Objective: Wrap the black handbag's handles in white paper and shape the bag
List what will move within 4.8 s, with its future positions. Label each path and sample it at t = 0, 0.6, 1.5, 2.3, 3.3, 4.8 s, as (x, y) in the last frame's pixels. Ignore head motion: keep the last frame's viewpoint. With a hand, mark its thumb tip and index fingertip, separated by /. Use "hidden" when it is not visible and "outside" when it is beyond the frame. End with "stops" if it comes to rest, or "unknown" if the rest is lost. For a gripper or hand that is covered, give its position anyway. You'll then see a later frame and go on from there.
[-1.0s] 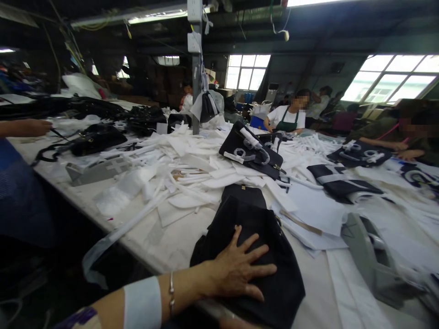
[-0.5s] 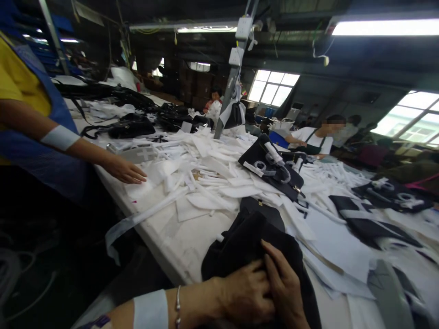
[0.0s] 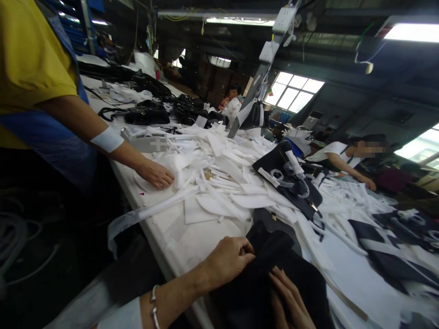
black handbag with gold clasp: (271, 272) (280, 278) (274, 279) (274, 299) (301, 307) (274, 292)
left hand: (251, 259)/(254, 258) (273, 305)/(264, 272) (254, 257)/(254, 255) (259, 239)/(249, 245) unknown
right hand: (277, 294)/(270, 276) (270, 294)/(271, 276) (267, 295)/(271, 273) (312, 278)/(313, 276) (230, 276)/(240, 237) (308, 311)/(309, 313)

